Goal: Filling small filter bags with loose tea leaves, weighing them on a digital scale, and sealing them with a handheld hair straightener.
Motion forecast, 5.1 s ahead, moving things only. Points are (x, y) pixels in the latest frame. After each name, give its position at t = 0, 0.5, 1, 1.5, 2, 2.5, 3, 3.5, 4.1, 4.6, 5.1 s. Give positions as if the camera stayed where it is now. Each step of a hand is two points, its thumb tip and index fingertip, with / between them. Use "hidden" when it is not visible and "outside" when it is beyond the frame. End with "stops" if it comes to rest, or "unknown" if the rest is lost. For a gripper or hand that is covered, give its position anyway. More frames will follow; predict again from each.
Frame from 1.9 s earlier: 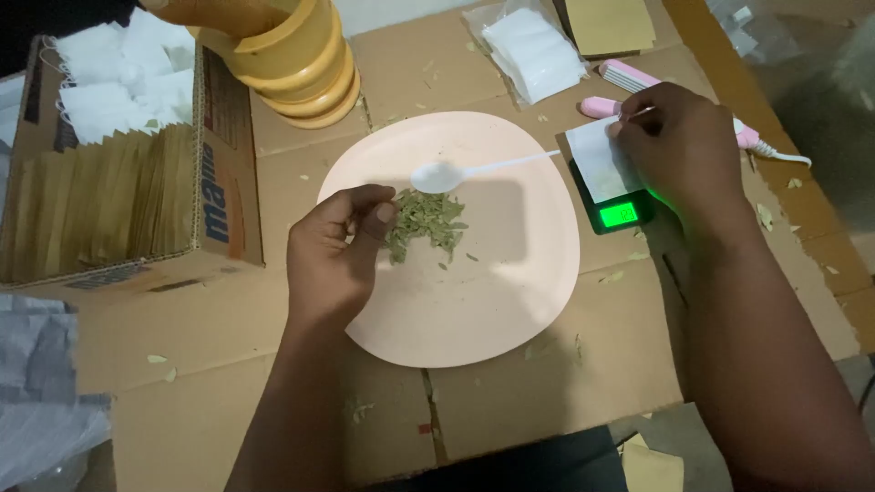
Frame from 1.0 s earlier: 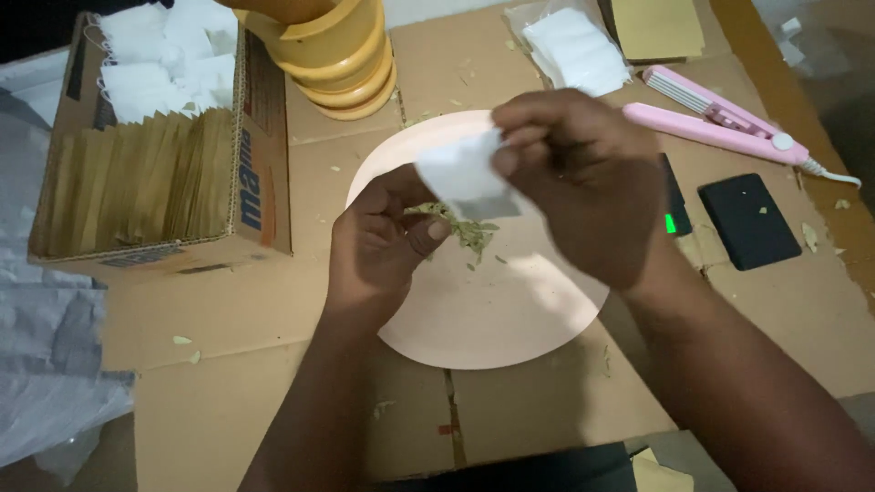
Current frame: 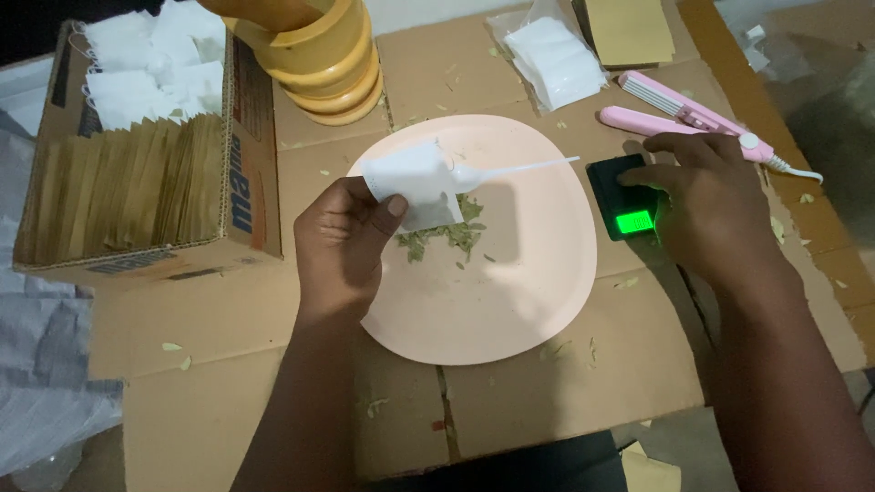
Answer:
white filter bag: (413, 186) (414, 188) (415, 189) (414, 187) (415, 189) (416, 188) (450, 207) (476, 198) (650, 153) (630, 169) (625, 175)
left hand: (402, 202)/(392, 192) (405, 202)/(392, 208) (404, 201)/(393, 207) (403, 199)/(398, 187) (403, 202)/(399, 186) (405, 202)/(401, 190) (433, 218)/(427, 207) (439, 218)/(440, 206) (421, 204)/(420, 193) stops
right hand: (663, 217)/(627, 179) (673, 217)/(627, 179) (647, 226)/(626, 178) (690, 212)/(680, 187) (656, 241)/(662, 207) (661, 238)/(661, 210) (586, 220)/(583, 185) (508, 202)/(507, 190) (673, 157)/(681, 153) (654, 173)/(661, 169) (698, 145)/(695, 138)

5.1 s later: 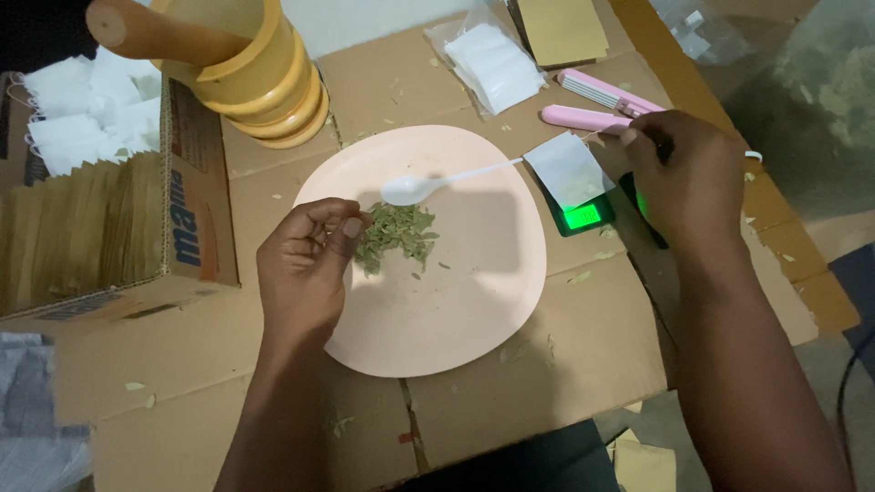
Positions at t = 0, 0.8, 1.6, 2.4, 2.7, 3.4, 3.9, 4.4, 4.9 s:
right hand: (631, 135)/(630, 129) (641, 128)/(639, 126) (641, 127)/(640, 125) (643, 129)/(641, 126) (646, 131)/(642, 126) (645, 131)/(640, 129) (591, 135)/(598, 131) (560, 144)/(570, 127) (564, 138)/(570, 120)

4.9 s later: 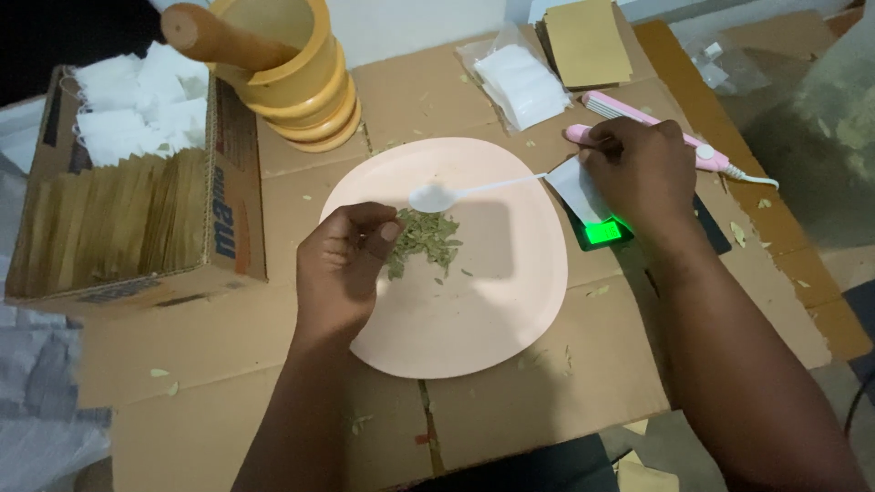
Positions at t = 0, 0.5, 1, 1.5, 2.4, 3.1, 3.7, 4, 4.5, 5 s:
white filter bag: (577, 189) (516, 177) (375, 221) (354, 212) (356, 217) (355, 218) (353, 216) (348, 216) (349, 217) (354, 221)
white plastic spoon: (465, 191) (465, 191) (459, 192) (453, 193) (454, 210) (437, 233) (444, 194) (424, 233) (444, 221) (451, 210)
left hand: (388, 226)/(388, 211) (397, 225)/(385, 194) (375, 218)/(363, 210) (333, 208)/(341, 210) (334, 214)/(349, 205) (330, 215)/(346, 203) (328, 213)/(343, 204) (324, 217)/(344, 205) (324, 207)/(342, 206) (332, 211)/(349, 208)
right hand: (587, 155)/(593, 138) (544, 144)/(545, 109) (406, 204)/(401, 163) (489, 191)/(476, 179) (482, 194)/(458, 195) (458, 217)/(444, 220) (503, 192)/(458, 179) (454, 215)/(433, 223) (468, 210)/(456, 207) (478, 199)/(464, 193)

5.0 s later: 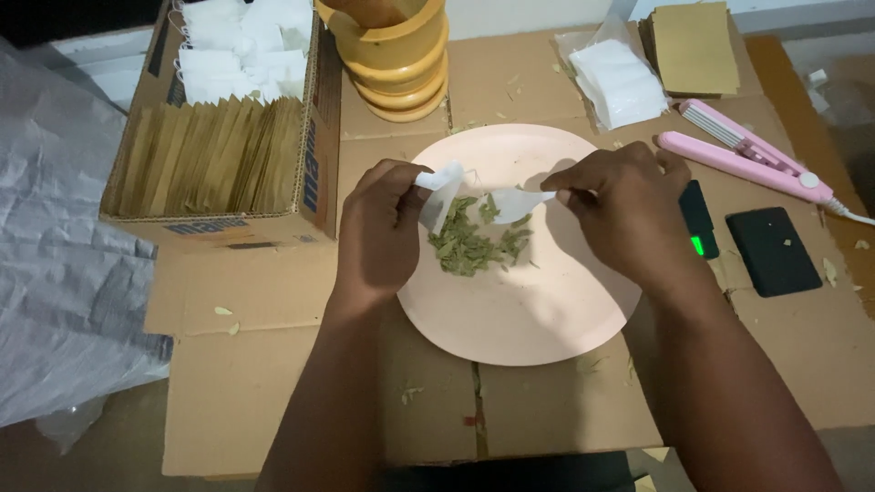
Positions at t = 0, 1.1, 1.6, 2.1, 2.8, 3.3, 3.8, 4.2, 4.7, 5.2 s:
white filter bag: (440, 194) (481, 239) (479, 238) (490, 223) (493, 219) (492, 210) (488, 214) (484, 216) (466, 198) (476, 204)
white plastic spoon: (528, 200) (538, 185) (535, 197) (531, 182) (518, 176) (513, 175) (501, 181) (531, 163) (554, 150) (555, 197)
left hand: (421, 180)/(437, 180) (466, 216)/(452, 245) (466, 216)/(460, 247) (495, 259)/(486, 169) (471, 198)/(495, 195) (466, 191)/(494, 179) (465, 194)/(490, 183) (470, 198)/(497, 184) (434, 179)/(451, 201) (435, 183)/(464, 189)
right hand: (564, 192)/(550, 184) (587, 177)/(565, 175) (581, 191)/(557, 185) (599, 157)/(551, 172) (608, 147)/(537, 171) (581, 143)/(536, 167) (570, 142)/(539, 175) (536, 166)/(527, 191) (625, 141)/(589, 136) (532, 172)/(519, 160)

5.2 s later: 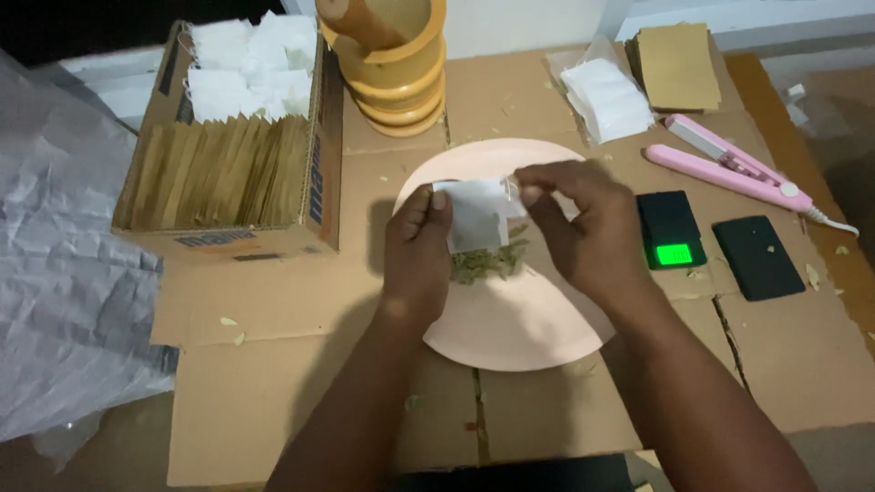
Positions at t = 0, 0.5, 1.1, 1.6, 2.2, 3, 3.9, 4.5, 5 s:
white filter bag: (474, 215) (498, 205) (499, 215) (499, 219) (505, 223) (504, 219) stops
left hand: (435, 195)/(462, 200) (485, 219)/(486, 197) (493, 230)/(492, 213) (479, 216)/(481, 218) (488, 224)/(486, 227) (481, 217)/(485, 220) (483, 216)/(477, 230) (485, 218)/(476, 237) (483, 218)/(484, 222)
right hand: (527, 184)/(514, 173) (528, 191)/(526, 188) (524, 198)/(525, 192) (525, 203)/(523, 190) (532, 198)/(527, 192) (543, 191)/(532, 182) (714, 236)/(666, 189) (709, 240)/(665, 189) (762, 219)/(732, 181)

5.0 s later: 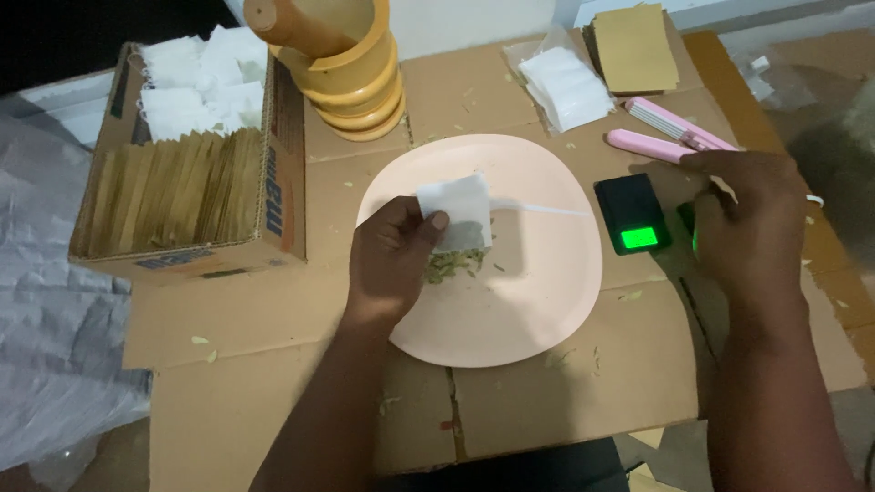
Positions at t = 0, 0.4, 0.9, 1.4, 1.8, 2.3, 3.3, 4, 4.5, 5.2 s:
white filter bag: (457, 215) (457, 216) (457, 215) (458, 214) (467, 218) (470, 215) (633, 187) stops
left hand: (441, 217)/(444, 221) (443, 217)/(442, 224) (443, 218)/(442, 224) (444, 217)/(443, 226) (450, 221)/(444, 238) (446, 219)/(450, 219) (451, 222)/(449, 210) (420, 206)/(418, 195) stops
right hand: (717, 197)/(686, 162) (687, 241)/(676, 216) (668, 254)/(666, 233) (673, 255)/(668, 228) (629, 216)/(628, 192) (487, 200)/(484, 193) (650, 180)/(659, 182) (723, 146)/(716, 130) (733, 149)/(729, 130) (736, 148)/(732, 130)

